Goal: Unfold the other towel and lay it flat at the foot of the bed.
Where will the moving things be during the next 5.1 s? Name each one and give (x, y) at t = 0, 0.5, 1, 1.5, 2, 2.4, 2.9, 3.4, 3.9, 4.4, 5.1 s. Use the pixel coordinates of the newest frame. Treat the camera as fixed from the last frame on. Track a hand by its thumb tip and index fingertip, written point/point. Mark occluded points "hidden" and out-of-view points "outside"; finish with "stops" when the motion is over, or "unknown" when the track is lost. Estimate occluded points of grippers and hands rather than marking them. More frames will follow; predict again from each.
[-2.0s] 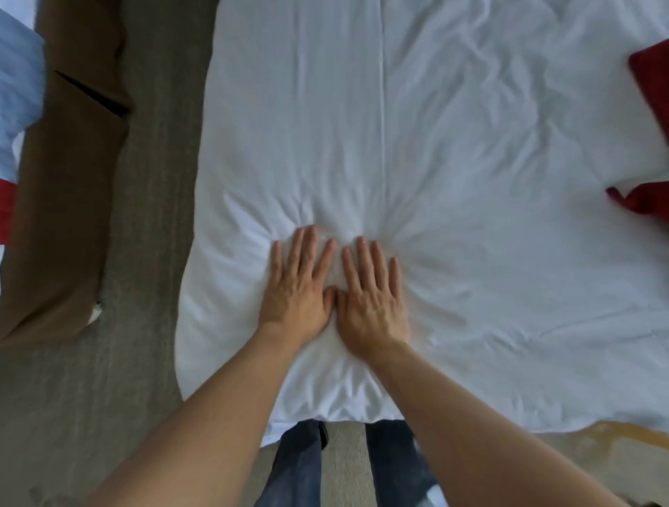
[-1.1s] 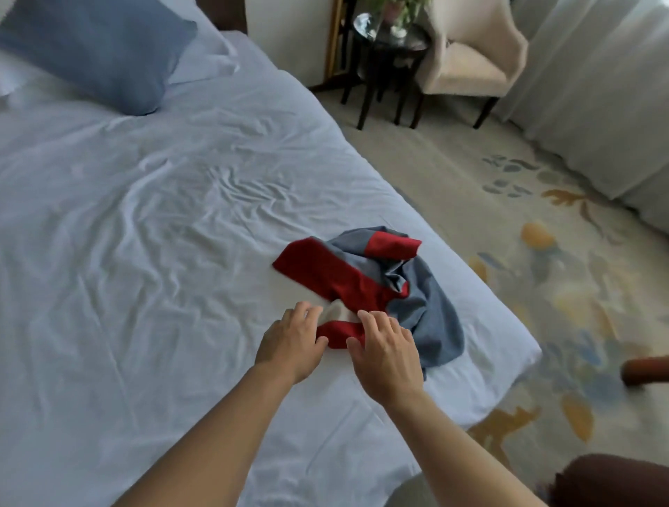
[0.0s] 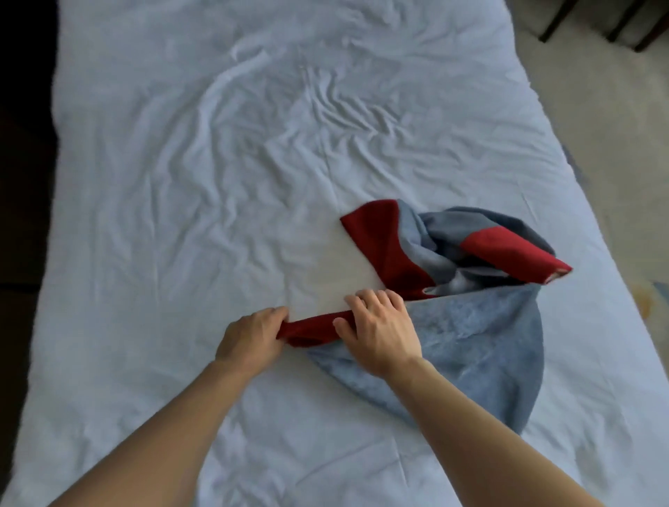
blue-gray towel with red stripe: (460, 298) (397, 313) (393, 348) (392, 349) (298, 336) (268, 351) (299, 333) (258, 342) (243, 343) (251, 350) (251, 328)
left hand: (284, 333)/(281, 328) (158, 344)/(156, 326) (183, 305)/(182, 302) (200, 309)/(195, 315) (84, 343)/(94, 350) (73, 363)/(86, 372) (94, 342)/(79, 357) (40, 387)/(49, 382) outside (98, 329)/(94, 318) (285, 273)/(279, 254)
right hand: (339, 317)/(352, 309) (178, 339)/(189, 320) (239, 266)/(235, 243) (193, 271)/(193, 269) (137, 285)/(134, 279) (103, 349)/(90, 346) (124, 280)/(128, 272) (59, 324)/(51, 319) (35, 310)/(14, 310) (105, 315)/(99, 296) (315, 262)/(324, 238)

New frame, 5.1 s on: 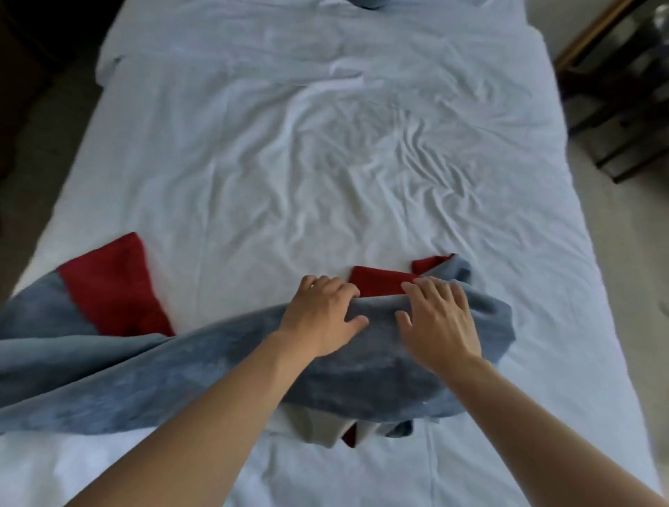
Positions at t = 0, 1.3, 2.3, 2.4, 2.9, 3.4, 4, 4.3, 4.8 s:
blue-gray towel with red stripe: (256, 350) (516, 367) (482, 359) (479, 363) (517, 391) (534, 335) (571, 405) (560, 411) (558, 398)
left hand: (376, 320)/(363, 294) (597, 324)/(544, 317) (509, 292)/(503, 290) (518, 311)/(512, 306) (579, 361)/(581, 356) (621, 384)/(620, 392) (659, 387)/(654, 388) outside/(661, 411) (646, 368)/(643, 366)
right hand: (407, 315)/(416, 290) (557, 343)/(556, 317) (586, 329)/(580, 323) (571, 333)/(567, 326) (629, 376)/(612, 372) outside/(667, 449) outside outside outside/(666, 406)

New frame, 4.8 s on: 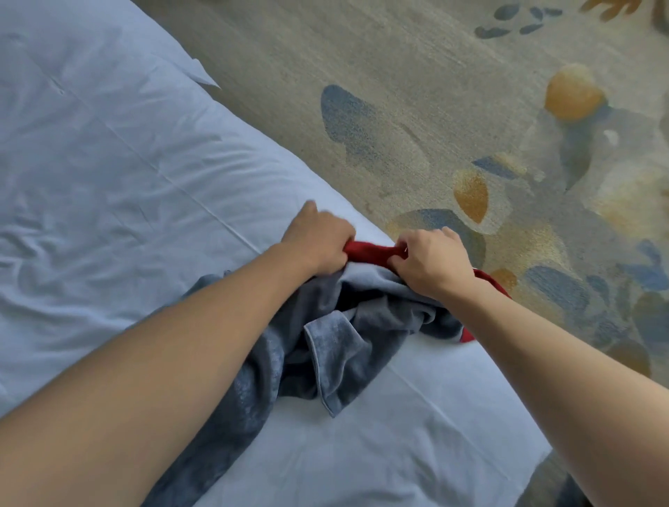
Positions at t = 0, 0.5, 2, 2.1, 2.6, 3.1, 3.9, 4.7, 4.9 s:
blue-gray towel with red stripe: (240, 402) (217, 365) (60, 483) outside (80, 474) (157, 388) (120, 465) outside outside
left hand: (344, 237)/(345, 233) (307, 208)/(296, 207) (241, 372)/(223, 344) (228, 386)/(204, 359) (258, 365)/(259, 337) (329, 291)/(337, 285) (61, 383)/(77, 376) (54, 387)/(59, 406) (64, 420)/(76, 405)
right hand: (397, 246)/(402, 246) (377, 234)/(387, 220) (307, 333)/(293, 306) (269, 347)/(250, 320) (325, 303)/(315, 291) (391, 291)/(388, 288) (123, 316)/(110, 318) (93, 338)/(96, 339) (85, 352)/(93, 352)

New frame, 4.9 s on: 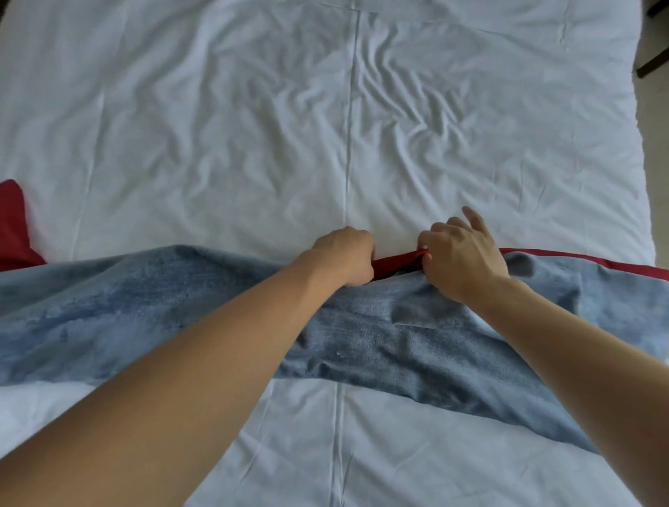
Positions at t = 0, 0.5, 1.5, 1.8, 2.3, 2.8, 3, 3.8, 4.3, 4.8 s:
blue-gray towel with red stripe: (230, 287) (291, 293) (282, 276) (272, 264) (264, 313) (256, 307) (250, 284) (224, 253) (225, 293) (218, 296)
left hand: (359, 269)/(363, 264) (342, 209)/(340, 223) (334, 183)/(330, 189) (300, 195)/(306, 202) (256, 305)/(250, 283) (243, 288)/(239, 286) (235, 234)/(236, 234) (181, 231)/(179, 226) (189, 269)/(173, 284) (124, 248)/(130, 248)
right hand: (433, 250)/(424, 250) (425, 198)/(417, 208) (405, 188)/(401, 195) (375, 193)/(365, 184) (326, 204)/(329, 199) (281, 242)/(273, 234) (294, 208)/(293, 209) (236, 196)/(236, 193) (220, 216)/(217, 205) (217, 200)/(218, 197)

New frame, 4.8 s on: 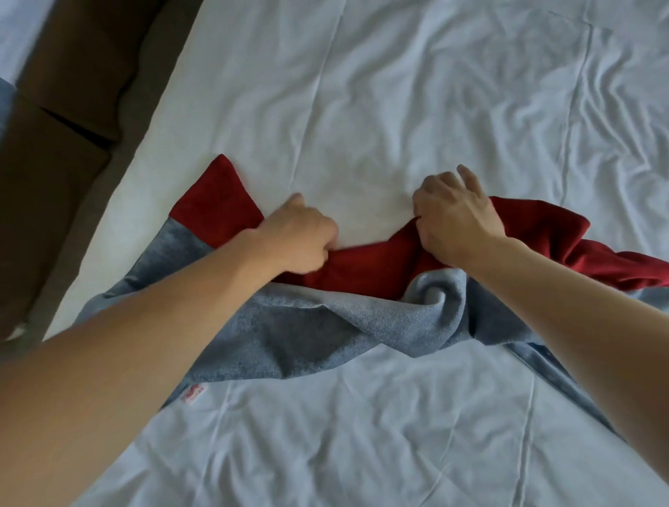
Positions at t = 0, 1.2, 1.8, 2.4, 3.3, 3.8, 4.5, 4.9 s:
blue-gray towel with red stripe: (418, 314) (283, 302) (235, 271) (218, 276) (274, 280) (420, 299) (418, 295) (449, 333)
left hand: (324, 245)/(325, 245) (114, 218)/(121, 221) (103, 284)/(88, 299) (79, 302)/(71, 324) (184, 359)/(181, 351) (270, 285)/(268, 289) (301, 296)/(301, 302) (315, 390)/(319, 391)
right hand: (433, 214)/(426, 209) (145, 203)/(135, 196) (99, 219)/(82, 222) (60, 244)/(78, 229) (185, 311)/(182, 302) (412, 374)/(408, 350) (458, 348)/(455, 342) (458, 435)/(453, 414)

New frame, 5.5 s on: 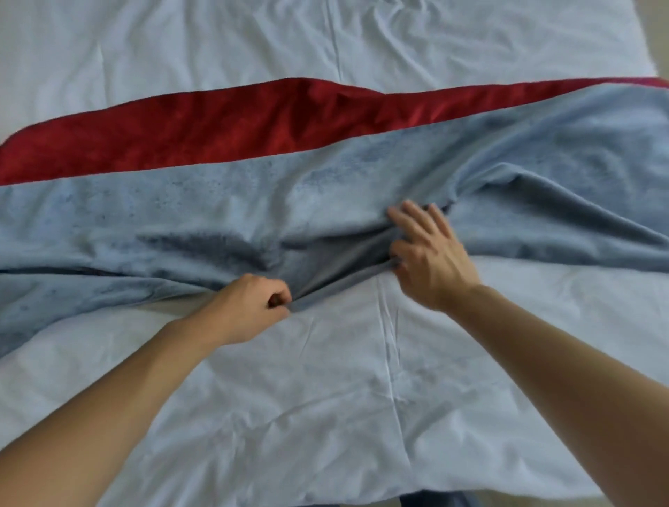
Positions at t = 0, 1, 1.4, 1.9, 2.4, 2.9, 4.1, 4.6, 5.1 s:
blue-gray towel with red stripe: (303, 199) (399, 202) (433, 212) (515, 202) (547, 197) (567, 200) (508, 179) (519, 172) (513, 173)
left hand: (287, 306)/(286, 305) (437, 319)/(433, 314) (572, 284)/(570, 279) outside (663, 289)/outside outside (584, 118)/(564, 133) (598, 92)/(581, 101) (609, 96)/(593, 89)
right hand: (405, 264)/(404, 259) (573, 290)/(567, 279) (666, 268)/(658, 260) outside outside outside (640, 98)/(618, 99) (650, 96)/(643, 103) (643, 96)/(611, 82)

